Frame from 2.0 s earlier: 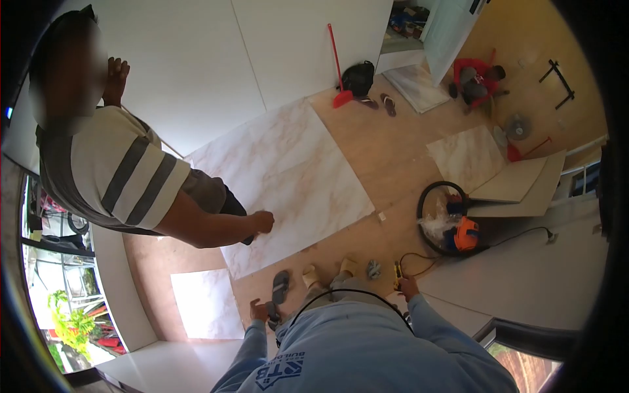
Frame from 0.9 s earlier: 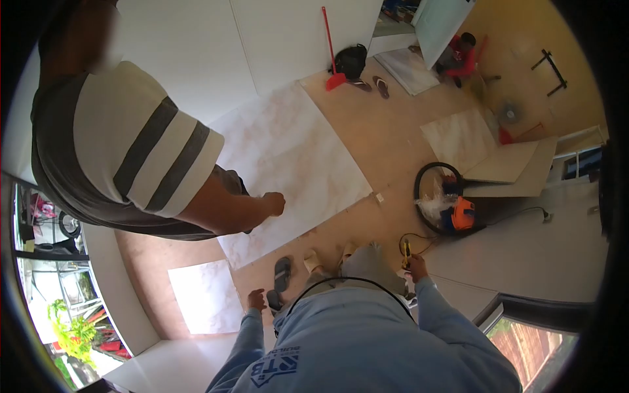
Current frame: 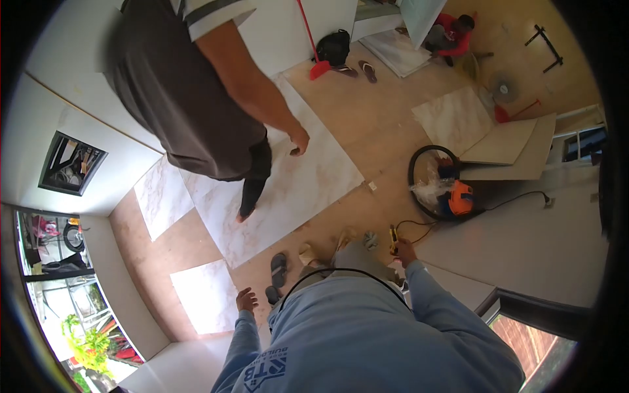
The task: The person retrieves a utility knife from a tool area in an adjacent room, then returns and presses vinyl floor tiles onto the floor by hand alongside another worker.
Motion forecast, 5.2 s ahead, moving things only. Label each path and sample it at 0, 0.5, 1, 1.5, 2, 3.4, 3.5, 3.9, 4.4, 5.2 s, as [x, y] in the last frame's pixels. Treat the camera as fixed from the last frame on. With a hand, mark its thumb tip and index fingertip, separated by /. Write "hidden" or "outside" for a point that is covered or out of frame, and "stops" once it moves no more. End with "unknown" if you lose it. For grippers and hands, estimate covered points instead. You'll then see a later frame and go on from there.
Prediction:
yellow and black utility knife: [394, 237] [403, 238] [406, 234] [390, 235] [320, 217] [209, 152] [206, 147] [213, 144] [217, 136] [220, 138]
left hand: [248, 291]/[248, 286] [274, 288]/[275, 282] [283, 287]/[287, 285] [279, 294]/[283, 294] [217, 260]/[220, 258] [163, 154]/[166, 153] [172, 141]/[173, 136] [193, 123]/[196, 117] [213, 125]/[216, 119] [221, 115]/[219, 107]
right hand: [395, 242]/[393, 240] [405, 238]/[405, 237] [408, 238]/[405, 238] [394, 241]/[392, 242] [324, 225]/[327, 223] [206, 155]/[212, 158] [203, 151]/[210, 153] [213, 147]/[216, 148] [216, 139]/[220, 138] [219, 140]/[223, 139]

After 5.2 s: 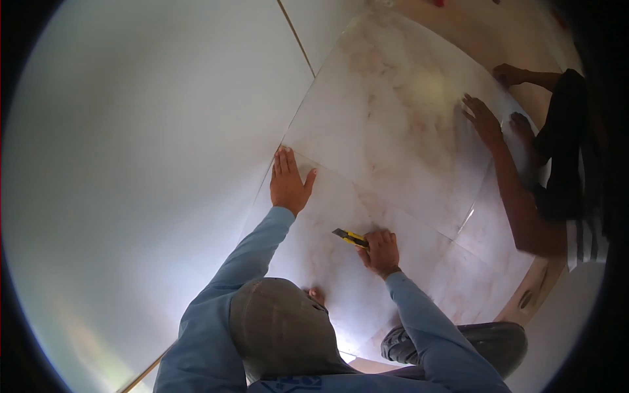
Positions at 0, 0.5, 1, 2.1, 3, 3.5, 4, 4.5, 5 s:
yellow and black utility knife: [353, 238] [389, 256] [400, 278] [382, 217] [381, 226] [402, 241] [386, 234] [373, 224] [375, 215]
left hand: [314, 171]/[288, 149] [313, 168]/[295, 144] [317, 174]/[311, 147] stops

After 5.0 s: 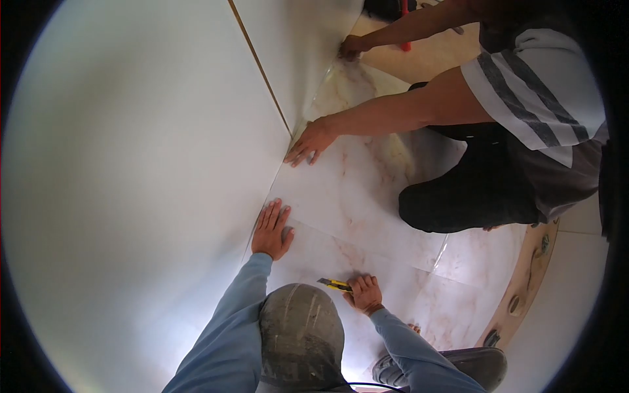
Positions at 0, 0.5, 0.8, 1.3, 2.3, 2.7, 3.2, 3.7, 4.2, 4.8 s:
yellow and black utility knife: [337, 284] [337, 285] [337, 284] [336, 285] [338, 285] [344, 271] [326, 84] stops
right hand: [343, 295]/[349, 283] [343, 294]/[349, 283] [343, 294]/[349, 283] [343, 294]/[348, 283] [340, 296]/[345, 285] [360, 278]/[349, 274] [344, 281]/[354, 264] stops

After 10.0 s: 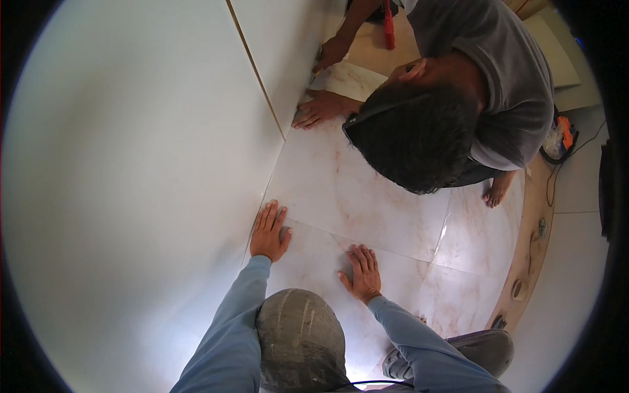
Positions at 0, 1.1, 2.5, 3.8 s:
left hand: [289, 230]/[284, 208] [291, 239]/[286, 221] stops
right hand: [340, 273]/[350, 254] [344, 280]/[351, 258] [352, 300]/[353, 262] [350, 301]/[352, 263]

